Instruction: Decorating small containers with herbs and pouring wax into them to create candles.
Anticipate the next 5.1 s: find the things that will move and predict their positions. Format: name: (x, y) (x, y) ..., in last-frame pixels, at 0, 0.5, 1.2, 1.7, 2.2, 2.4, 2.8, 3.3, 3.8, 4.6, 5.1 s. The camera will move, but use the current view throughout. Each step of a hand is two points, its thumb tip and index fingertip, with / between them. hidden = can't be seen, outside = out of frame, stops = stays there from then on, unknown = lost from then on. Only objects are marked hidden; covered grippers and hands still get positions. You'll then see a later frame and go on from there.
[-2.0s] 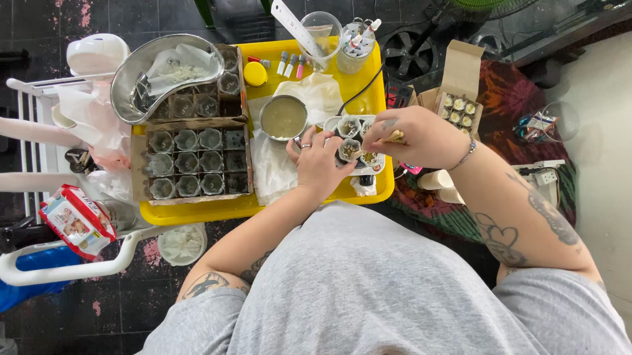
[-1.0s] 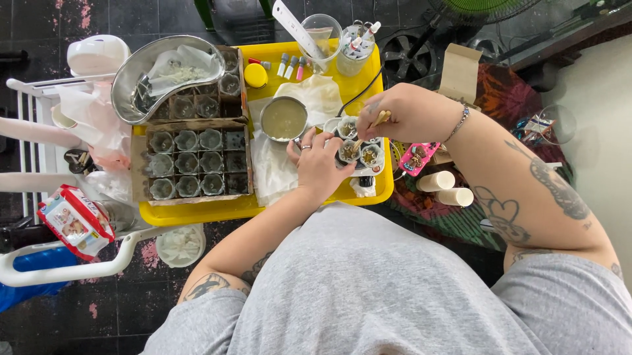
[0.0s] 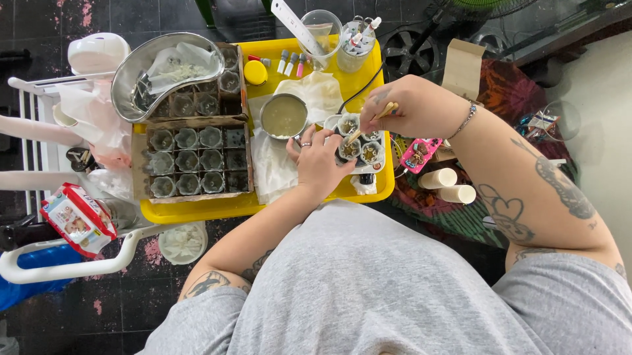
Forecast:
wooden chopsticks: (372, 122) (375, 129) (373, 135) (369, 140) (367, 128) (369, 128) (373, 116) (371, 123) (373, 132) (375, 134) (380, 131)
right hand: (369, 129)/(365, 127) (370, 139)/(363, 136) (366, 144)/(360, 141) (356, 154)/(363, 145) (369, 140)/(365, 140) (373, 140)/(366, 138) (374, 122)/(364, 118) (368, 134)/(360, 131) (367, 143)/(358, 137) (369, 142)/(359, 135) (375, 140)/(365, 138)

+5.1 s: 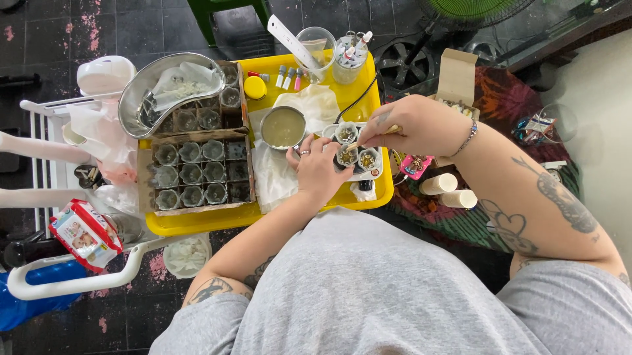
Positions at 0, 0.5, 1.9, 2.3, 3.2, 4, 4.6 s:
wooden chopsticks: (373, 137) (374, 135) (374, 149) (386, 141) (403, 132) (399, 133) (397, 134)
left hand: (352, 171)/(338, 151) (352, 170)/(338, 151) (351, 169)/(338, 150) (352, 171)/(337, 150) (350, 150)/(330, 121) (345, 150)/(335, 126) (343, 151)/(337, 129)
right hand: (369, 147)/(359, 144) (371, 140)/(362, 135) (369, 151)/(356, 146) (386, 132)/(378, 122) (402, 123)/(397, 117) stops

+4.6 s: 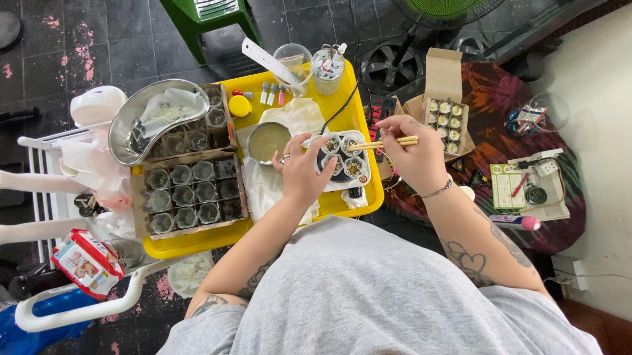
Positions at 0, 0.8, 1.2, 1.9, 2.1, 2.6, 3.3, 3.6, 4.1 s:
wooden chopsticks: (382, 144) (383, 139) (385, 142) (394, 149) (394, 148) (398, 147) (408, 145) (397, 156) (385, 176)
small glass candle cup with herbs: (351, 146) (351, 146) (351, 146) (358, 148) (359, 148) (361, 147) (336, 146) (324, 169) (319, 201)
left hand: (335, 163)/(326, 142) (333, 164)/(325, 144) (339, 166)/(342, 139) (339, 156)/(363, 154) (340, 158)/(364, 153) (343, 156)/(361, 147) (338, 164)/(350, 125) (331, 182)/(324, 146) (330, 205)/(320, 180)
right hand: (383, 134)/(381, 127) (381, 130)/(376, 120) (385, 133)/(380, 117) (395, 142)/(392, 131) (396, 141)/(393, 130) (400, 140)/(397, 123) (427, 135)/(424, 115) (414, 145)/(406, 131) (390, 170)/(383, 164)

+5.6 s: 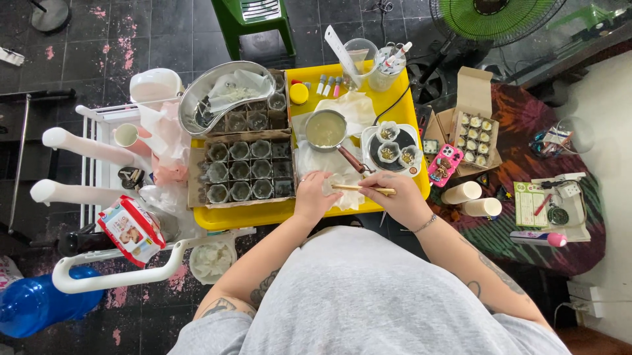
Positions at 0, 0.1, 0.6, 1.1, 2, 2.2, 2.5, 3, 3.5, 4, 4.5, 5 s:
wooden chopsticks: (362, 188) (364, 187) (401, 168) (399, 164) (384, 181) (386, 178) (384, 173) (390, 161) (378, 168) stops
small glass candle cup with herbs: (330, 185) (331, 184) (332, 185) (328, 188) (319, 192) (319, 192) (321, 190) (323, 182) (315, 187) (311, 185) (311, 184) (314, 190)
left hand: (340, 195)/(330, 175) (339, 196)/(330, 176) (334, 201)/(338, 176) (332, 205)/(335, 179) (325, 207)/(324, 181) (325, 207)/(323, 184) (326, 205)/(325, 180) (328, 195)/(324, 170) (315, 206)/(312, 178) (313, 204)/(311, 175) (312, 202)/(309, 174) (316, 207)/(313, 182)
right hand: (362, 192)/(361, 185) (364, 191)/(364, 185) (423, 175)/(414, 174) (413, 144)/(405, 153) (398, 165)/(396, 179) (405, 163)/(399, 175) (395, 156)/(389, 169) (407, 147)/(403, 158) (394, 158)/(392, 169) (396, 157)/(394, 171) (394, 154)/(390, 169) (392, 148)/(387, 160)

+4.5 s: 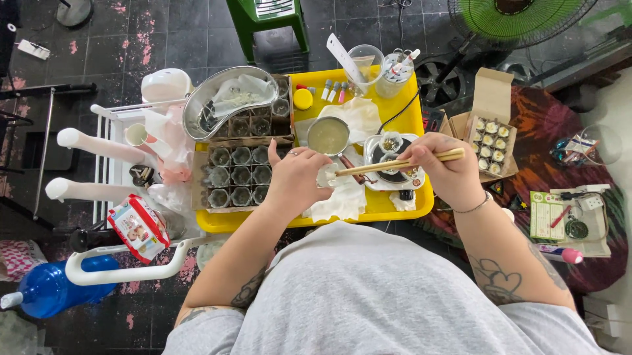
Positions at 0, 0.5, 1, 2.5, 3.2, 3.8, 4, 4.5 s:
wooden chopsticks: (399, 164) (400, 162) (391, 167) (401, 175) (400, 181) (398, 181) (395, 174) (402, 166)
small glass candle cup with herbs: (329, 177) (331, 182) (332, 191) (341, 161) (344, 156) (344, 157) stops
left hand: (329, 195)/(328, 166) (332, 199)/(331, 174) (331, 209)/(330, 188) (350, 176)/(338, 152) (348, 165)/(335, 149) (351, 168)/(338, 150) (350, 166)/(338, 149) (359, 174)/(342, 152)
right hand: (416, 147)/(412, 163) (414, 142)/(409, 154) (399, 148)/(395, 161) (413, 165)/(414, 174) (413, 175)/(414, 182) (402, 179)/(406, 183) (397, 170)/(399, 174) (411, 151)/(407, 162)

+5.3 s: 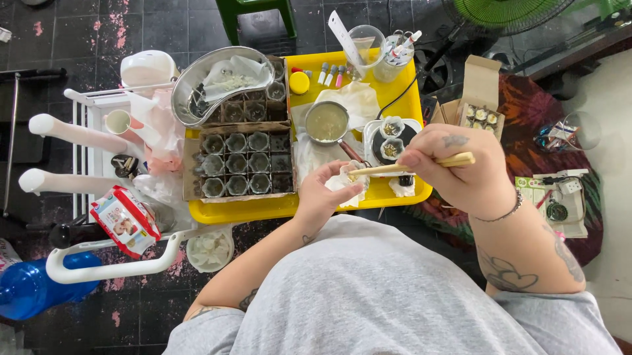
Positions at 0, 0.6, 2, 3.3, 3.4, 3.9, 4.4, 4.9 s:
wooden chopsticks: (408, 166) (399, 176) (400, 165) (391, 177) (392, 175) (392, 172) (387, 184) (389, 178)
right hand: (406, 156)/(408, 161) (391, 183)/(399, 178) (395, 168)/(405, 167) (377, 184)/(389, 181) (382, 180)/(393, 176) (385, 175)/(394, 173) (372, 192)/(386, 188) (379, 185)/(390, 180)

